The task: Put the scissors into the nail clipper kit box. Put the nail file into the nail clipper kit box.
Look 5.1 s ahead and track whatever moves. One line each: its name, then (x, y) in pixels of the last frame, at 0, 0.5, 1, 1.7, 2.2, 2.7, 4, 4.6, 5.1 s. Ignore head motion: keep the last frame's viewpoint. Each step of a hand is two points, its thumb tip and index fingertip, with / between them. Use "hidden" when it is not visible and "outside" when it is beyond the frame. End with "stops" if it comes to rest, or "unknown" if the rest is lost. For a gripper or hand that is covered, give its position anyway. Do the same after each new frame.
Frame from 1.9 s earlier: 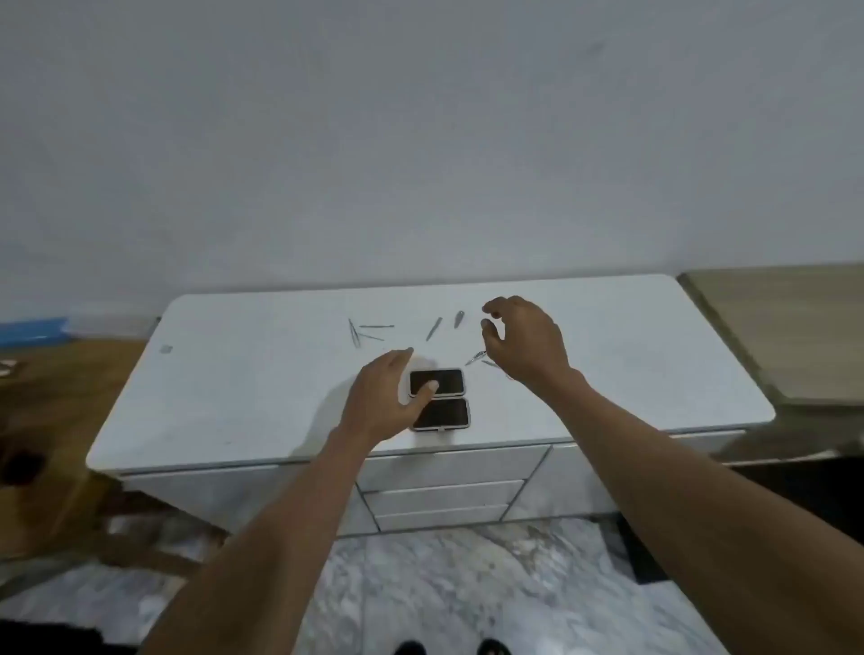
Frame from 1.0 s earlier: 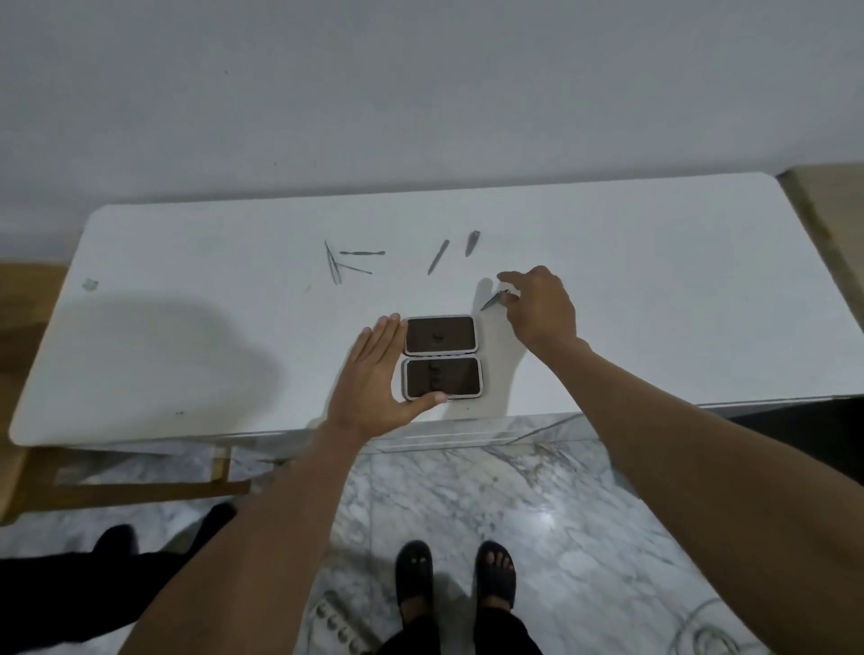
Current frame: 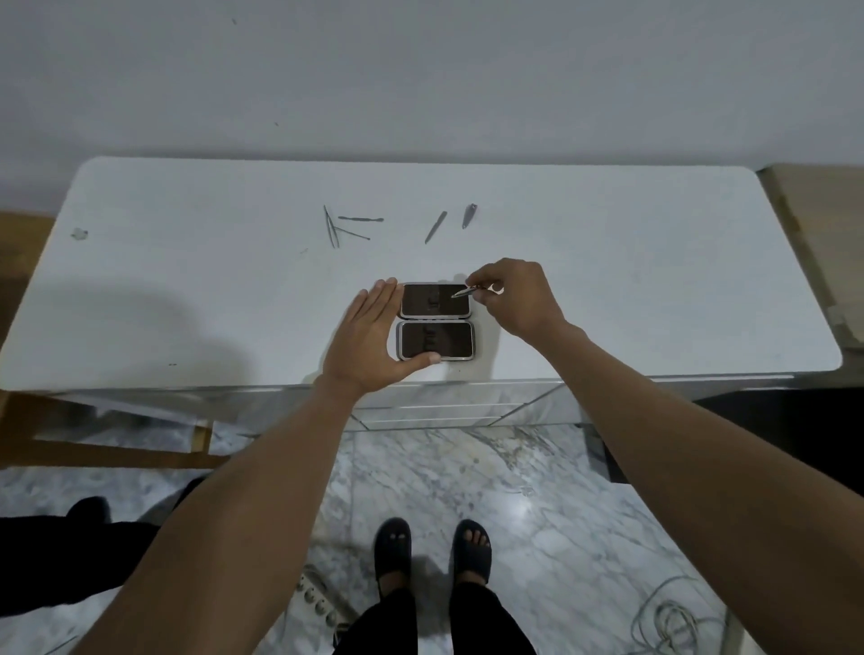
silver nail clipper: (467, 290) (454, 346) (435, 346) stops
small manicure scissors: (513, 290) (513, 290) (513, 290) (519, 287) (515, 286) (479, 305) (436, 336) stops
right hand: (479, 292)/(470, 281) (464, 346)/(453, 338) (449, 348)/(445, 344) (540, 293)/(536, 286) (542, 297)/(540, 293) (512, 300)/(505, 299) (469, 308)/(461, 307) (472, 215)/(472, 218) (467, 211)/(469, 213)

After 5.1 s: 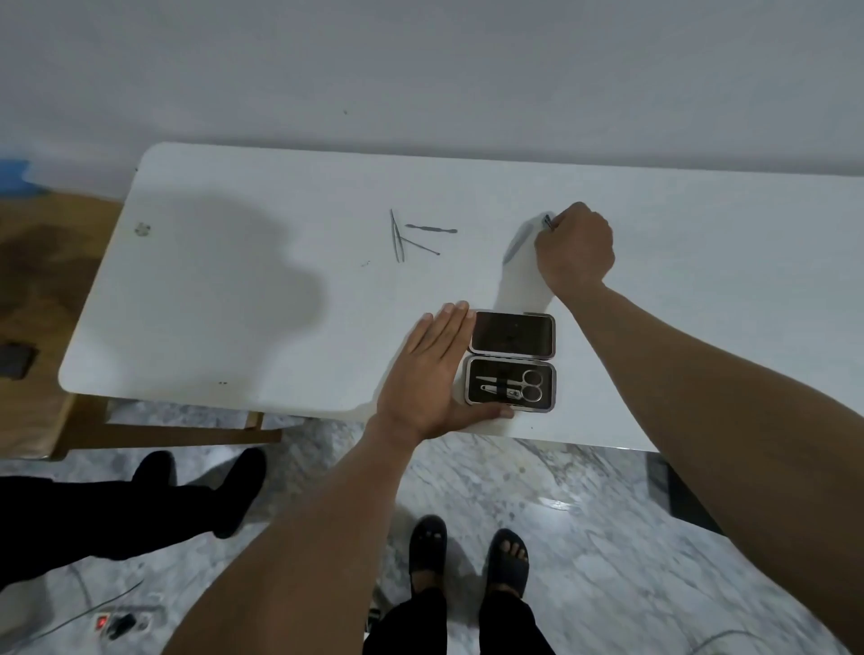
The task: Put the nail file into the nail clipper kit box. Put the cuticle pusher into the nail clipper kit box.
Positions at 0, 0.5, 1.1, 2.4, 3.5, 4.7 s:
slanted cuticle nipper: (548, 221) (571, 251) (533, 359) (500, 371) stops
flat metal nail file: (517, 243) (517, 243) (517, 243) (517, 243) (518, 250) (534, 341)
right hand: (559, 228)/(561, 229) (569, 262)/(561, 244) (538, 360)/(542, 353) (520, 369)/(513, 362) (535, 242)/(524, 242) (553, 347)/(546, 340)

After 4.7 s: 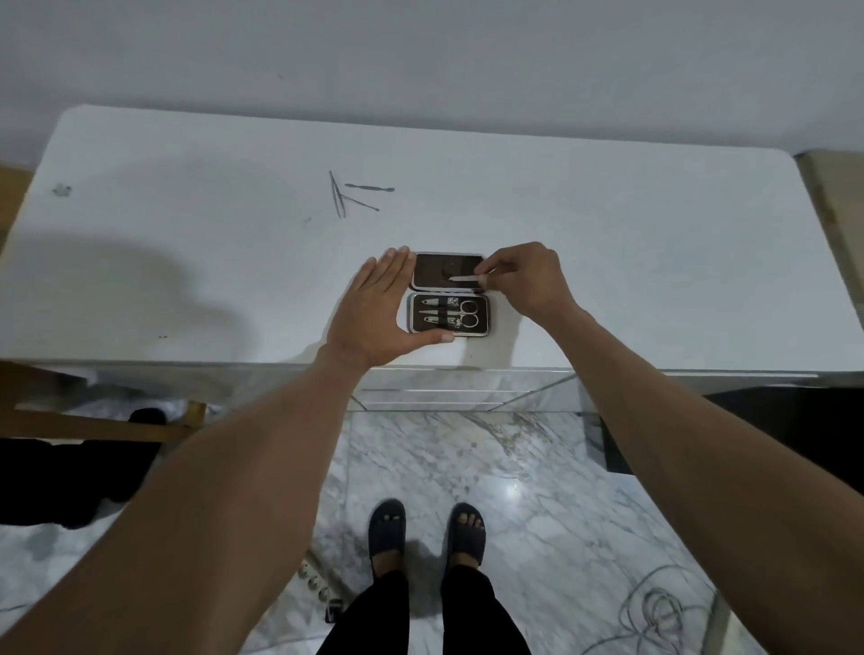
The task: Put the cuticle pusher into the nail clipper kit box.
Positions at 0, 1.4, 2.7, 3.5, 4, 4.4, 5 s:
right hand: (485, 282)/(479, 276) (476, 278)/(471, 271) (465, 279)/(454, 278) (472, 272)/(469, 265) (483, 278)/(475, 279) (478, 272)/(471, 271) (483, 264)/(472, 267)

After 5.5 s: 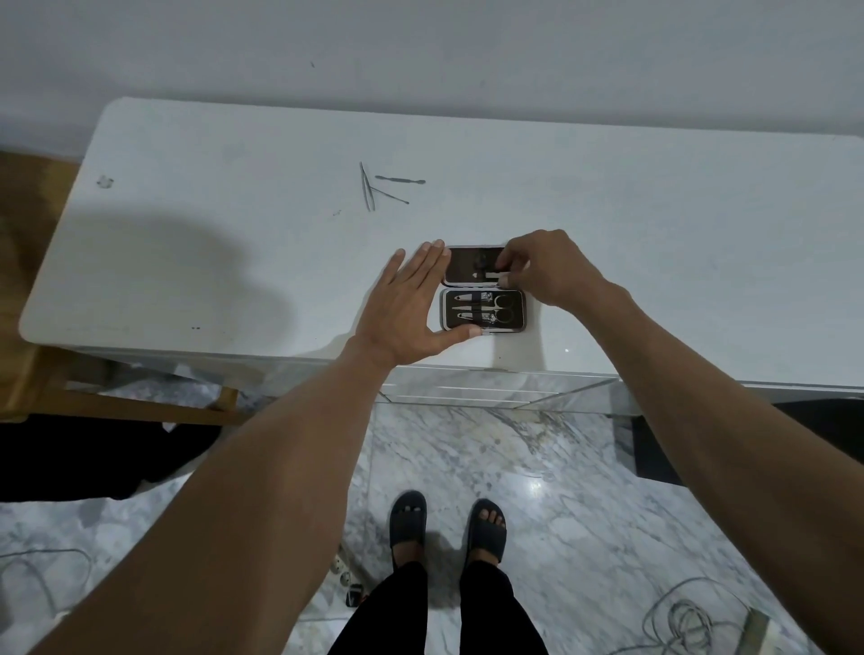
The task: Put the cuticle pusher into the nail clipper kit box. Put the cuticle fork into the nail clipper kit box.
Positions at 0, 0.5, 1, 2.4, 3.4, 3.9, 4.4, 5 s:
metal tweezers: (367, 188) (367, 188) (367, 188) (367, 188) (367, 188) (367, 188) (348, 176) (428, 173)
right hand: (505, 281)/(503, 269) (520, 266)/(520, 270) (538, 272)/(532, 273) (513, 272)/(497, 268) (451, 191)/(450, 187) (369, 175)/(379, 180) (370, 180)/(371, 181) (439, 182)/(443, 186)

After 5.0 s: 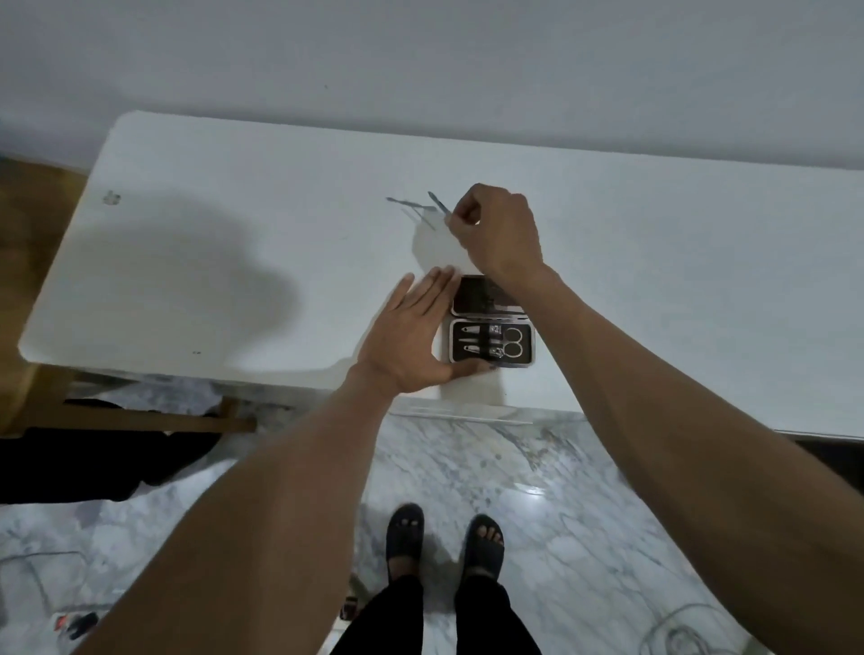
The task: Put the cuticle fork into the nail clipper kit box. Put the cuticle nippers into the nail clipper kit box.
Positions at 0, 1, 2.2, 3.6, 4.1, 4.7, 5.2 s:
metal tweezers: (441, 205) (519, 304) (483, 298) hidden hidden (489, 297) (489, 297)
right hand: (453, 215)/(457, 220) (546, 298)/(539, 299) (510, 295)/(500, 290) (444, 228)/(444, 216) (452, 224)/(455, 226) (461, 215)/(450, 219) (465, 235)/(463, 212)

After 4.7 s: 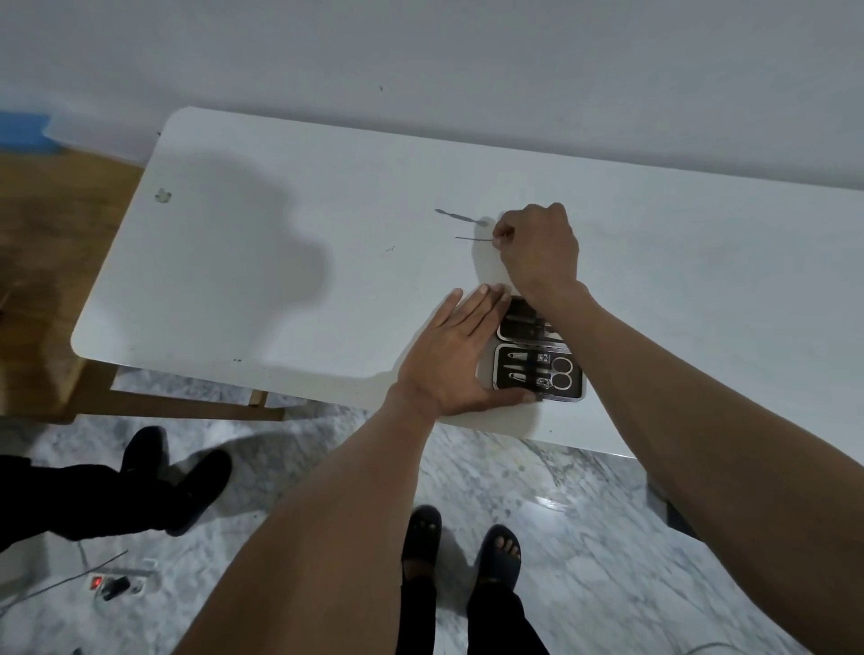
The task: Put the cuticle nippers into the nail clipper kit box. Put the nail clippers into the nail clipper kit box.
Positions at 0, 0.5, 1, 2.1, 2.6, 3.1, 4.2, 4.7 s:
thin metal pick: (477, 239) (477, 241) (479, 238) (547, 290) (568, 314) (554, 312) stops
right hand: (512, 230)/(499, 233) (515, 252)/(514, 226) (501, 239)/(507, 226) (585, 289)/(569, 290) (606, 315)/(591, 315) (579, 316)/(565, 315) (517, 243)/(517, 234) (483, 219)/(486, 213)

